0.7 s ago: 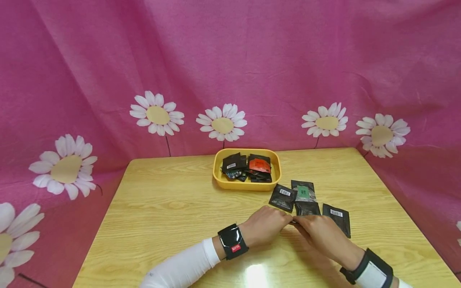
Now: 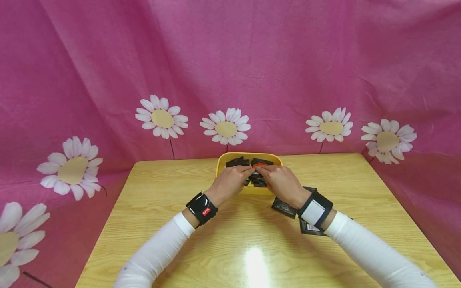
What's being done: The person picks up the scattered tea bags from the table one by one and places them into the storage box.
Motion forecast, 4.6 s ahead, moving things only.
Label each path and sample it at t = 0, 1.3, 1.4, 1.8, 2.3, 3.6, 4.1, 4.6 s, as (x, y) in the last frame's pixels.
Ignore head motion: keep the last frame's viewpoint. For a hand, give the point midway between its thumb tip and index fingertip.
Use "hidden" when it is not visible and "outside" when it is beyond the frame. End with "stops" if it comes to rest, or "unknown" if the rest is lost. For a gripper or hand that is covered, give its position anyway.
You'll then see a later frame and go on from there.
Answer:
black tea bag with barcode: (255, 173) (237, 170) (238, 170) (239, 165) stops
black tea bag with barcode: (284, 207) (284, 207) (284, 207) (284, 207) (284, 207) (289, 207) (285, 210) (275, 178)
left hand: (252, 172) (239, 166) (240, 167) (251, 169) (292, 198) (283, 211) (277, 210) (270, 179)
right hand: (261, 172) (238, 169) (239, 169) (254, 169) (295, 192) (292, 212) (287, 210) (278, 181)

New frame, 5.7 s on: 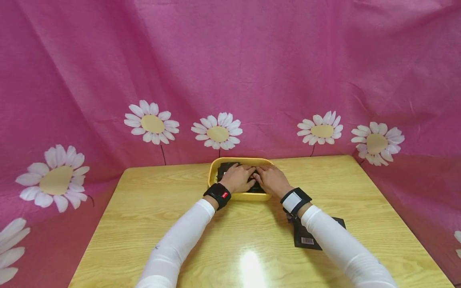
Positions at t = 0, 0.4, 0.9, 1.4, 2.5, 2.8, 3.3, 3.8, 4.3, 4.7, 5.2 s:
black tea bag with barcode: (306, 236) (306, 236) (306, 236) (306, 236) (306, 236) (309, 235) (295, 210) (269, 188) (256, 170) stops
left hand: (257, 173) (260, 173) (289, 205) (308, 235) (301, 233) (301, 230) (289, 209) (269, 184) (257, 165) (254, 169) (256, 173)
right hand: (257, 171) (260, 169) (291, 196) (307, 227) (306, 232) (306, 231) (297, 210) (275, 185) (264, 165) (258, 169) (257, 175)

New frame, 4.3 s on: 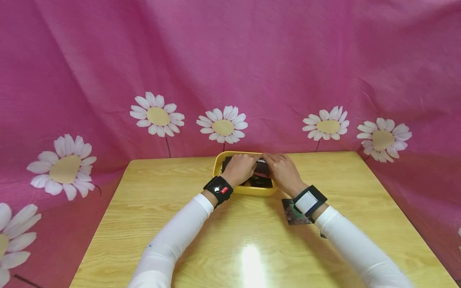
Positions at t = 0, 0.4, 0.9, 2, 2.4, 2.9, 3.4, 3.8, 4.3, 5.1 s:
green patterned tea bag: (295, 213) (295, 213) (295, 213) (295, 213) (307, 212) (303, 210) (301, 210) (295, 209) (265, 184) (235, 167)
left hand: (262, 160) (258, 163) (260, 168) (300, 217) (297, 212) (294, 215) (291, 211) (286, 205) (262, 180) (236, 165)
right hand: (268, 160) (262, 164) (261, 169) (298, 209) (299, 209) (299, 210) (301, 211) (295, 204) (271, 180) (242, 166)

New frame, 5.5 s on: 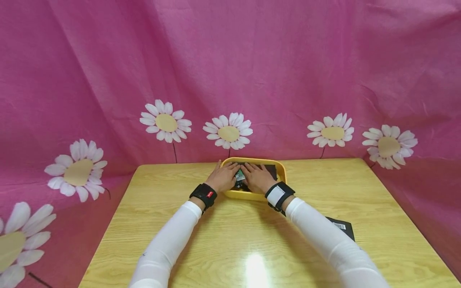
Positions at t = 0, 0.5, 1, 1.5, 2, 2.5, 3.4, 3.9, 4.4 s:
black tea bag with barcode: (344, 229) (344, 229) (344, 229) (344, 229) (336, 231) (337, 234) (338, 228) (309, 191) (279, 173)
left hand: (241, 170) (243, 169) (261, 177) (314, 206) (334, 236) (333, 236) (320, 220) (292, 187) (271, 171)
right hand: (244, 172) (244, 171) (273, 178) (322, 203) (334, 230) (332, 233) (328, 221) (300, 188) (274, 171)

